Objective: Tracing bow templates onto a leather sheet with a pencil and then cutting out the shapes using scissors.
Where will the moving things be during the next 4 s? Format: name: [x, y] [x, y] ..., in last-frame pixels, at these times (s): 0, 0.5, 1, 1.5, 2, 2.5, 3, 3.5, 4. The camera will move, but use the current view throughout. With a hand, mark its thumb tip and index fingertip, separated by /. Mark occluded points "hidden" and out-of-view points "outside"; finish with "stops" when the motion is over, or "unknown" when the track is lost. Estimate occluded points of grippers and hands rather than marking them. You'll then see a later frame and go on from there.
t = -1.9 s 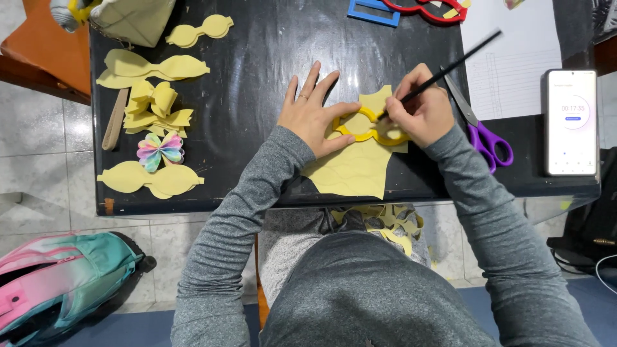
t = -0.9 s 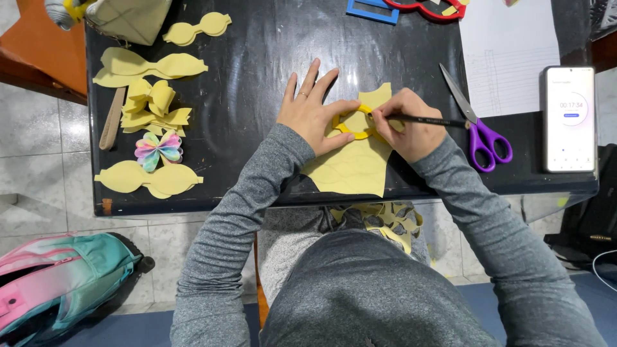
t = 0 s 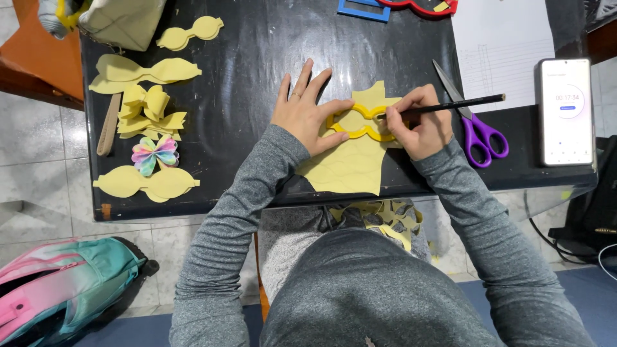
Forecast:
black pencil: [442, 107] [458, 113] [459, 129] [463, 123] [441, 118] [450, 79] [457, 77] [427, 131] [484, 95]
yellow plastic bow template: [366, 122] [368, 122] [368, 123] [367, 122] [368, 122] [368, 121] [367, 122] [361, 123] [415, 68]
left hand: [348, 136]/[349, 104] [348, 137]/[350, 104] [348, 137]/[349, 105] [348, 137]/[348, 105] [348, 137]/[349, 104] [348, 136]/[349, 104] [347, 137]/[348, 104] [355, 205]/[342, 184] [337, 236]/[333, 232]
right hand: [390, 108]/[401, 109] [408, 108]/[419, 112] [414, 117]/[423, 121] [408, 116]/[420, 117] [390, 117]/[402, 116] [405, 108]/[418, 104] [410, 108]/[424, 104] [400, 133]/[399, 110] [452, 83]/[466, 61]

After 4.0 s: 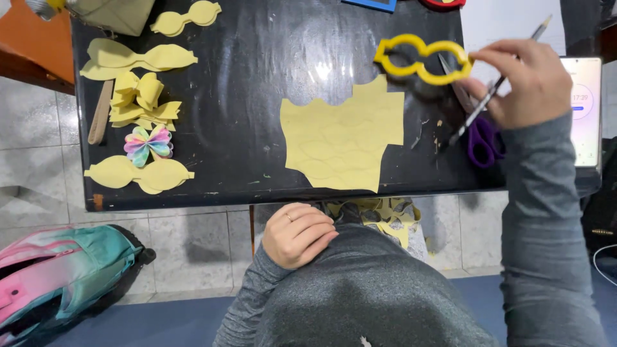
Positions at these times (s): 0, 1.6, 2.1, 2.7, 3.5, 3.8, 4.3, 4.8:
black pencil: [494, 89] hidden [599, 79] [593, 77] [590, 84] stops
yellow plastic bow template: [422, 60] [404, 44] stops
left hand: [337, 232]/[333, 228] [332, 217]/[330, 219] [344, 214]/[342, 215] [338, 207]/[337, 207] [303, 170]/[306, 175] [303, 171]/[306, 176] [299, 168]/[303, 175] [298, 168]/[302, 176]
right hand: [460, 76]/[476, 52] [504, 18]/[506, 19] [509, 80]/[527, 82] [508, 80]/[526, 83] [506, 79]/[523, 86] stops

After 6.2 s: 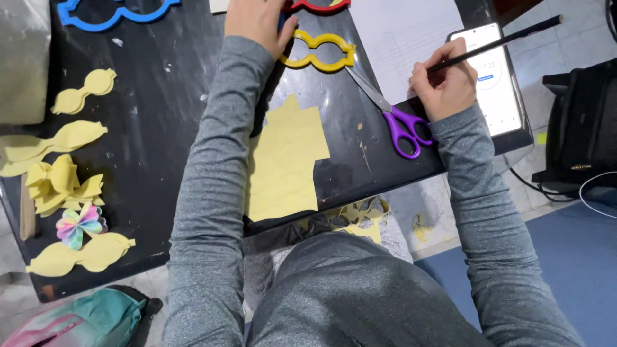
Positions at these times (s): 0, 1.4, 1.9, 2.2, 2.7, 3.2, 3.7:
black pencil: [487, 47] [483, 43] [477, 53] [454, 61] hidden hidden hidden
red plastic bow template: [316, 5] [266, 13] [266, 14] [294, 25] [304, 35] stops
right hand: [417, 62]/[432, 66] [416, 62]/[429, 63] [420, 66]/[430, 71] [429, 64]/[435, 76] [432, 65]/[431, 88] stops

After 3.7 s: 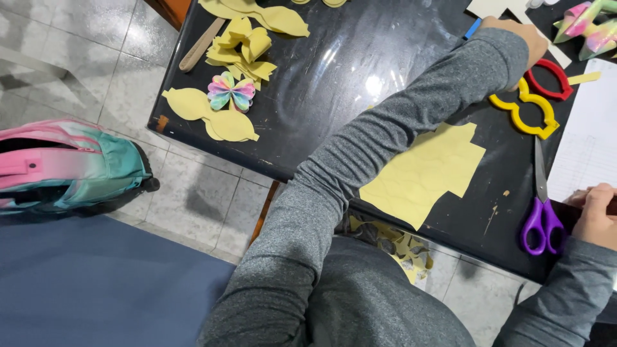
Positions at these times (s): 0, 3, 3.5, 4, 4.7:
right hand: [603, 184]/[584, 201] outside outside [599, 208]/[616, 209] [542, 239]/[567, 208]

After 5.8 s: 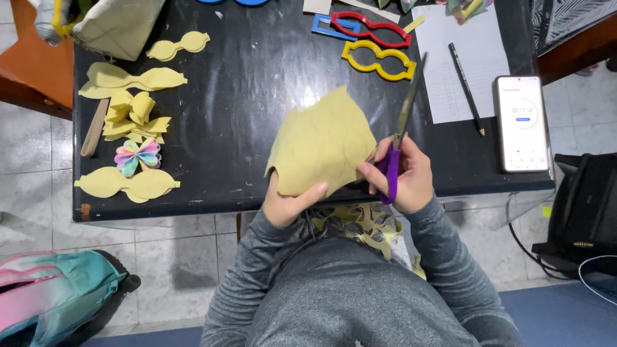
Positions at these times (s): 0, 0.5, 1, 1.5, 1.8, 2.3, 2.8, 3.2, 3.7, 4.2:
yellow leather sheet: [321, 143] [317, 130] [305, 113] [336, 152] [333, 170] [328, 120] [328, 117] [332, 117] stops
purple-handled scissors: [396, 145] [390, 132] [404, 135] [429, 121] [427, 108] [411, 140] [394, 181] [376, 202] [364, 191] [364, 191]
left hand: [330, 188]/[317, 152] [341, 166]/[313, 136] [335, 157]/[302, 130] [337, 201]/[333, 155] [319, 209]/[327, 173] [346, 171]/[332, 141] [334, 157]/[322, 139] [332, 157]/[318, 137] [337, 160]/[322, 140] [337, 159]/[323, 141]
right hand: [360, 166]/[377, 160] [356, 155]/[372, 147] [376, 164]/[381, 154] [399, 141]/[401, 142] [382, 135]/[401, 132] [357, 158]/[384, 163] [376, 218]/[379, 204] [376, 238]/[374, 226] [358, 225]/[361, 212] [356, 224]/[362, 211]

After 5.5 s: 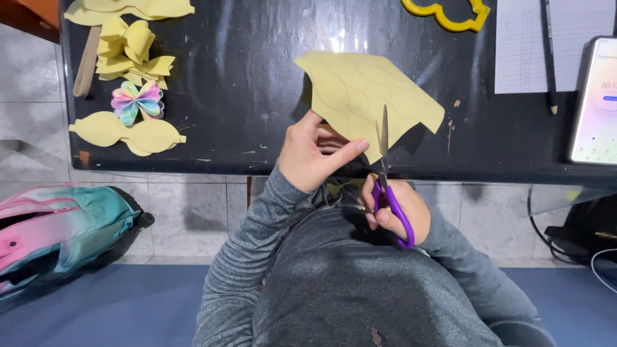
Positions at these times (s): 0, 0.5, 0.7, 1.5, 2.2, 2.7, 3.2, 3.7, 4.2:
left hand: [365, 143]/[348, 119] [362, 145]/[346, 122] [362, 148]/[345, 127] [363, 148]/[343, 129] [363, 150]/[343, 128] [364, 149]/[343, 129] stops
right hand: [374, 218]/[370, 212] [375, 217]/[364, 206] [374, 213]/[361, 205] [377, 212]/[362, 205] [374, 217]/[371, 216] [377, 218]/[365, 208] [377, 218]/[377, 216] [378, 218]/[382, 218] [384, 216]/[386, 214]

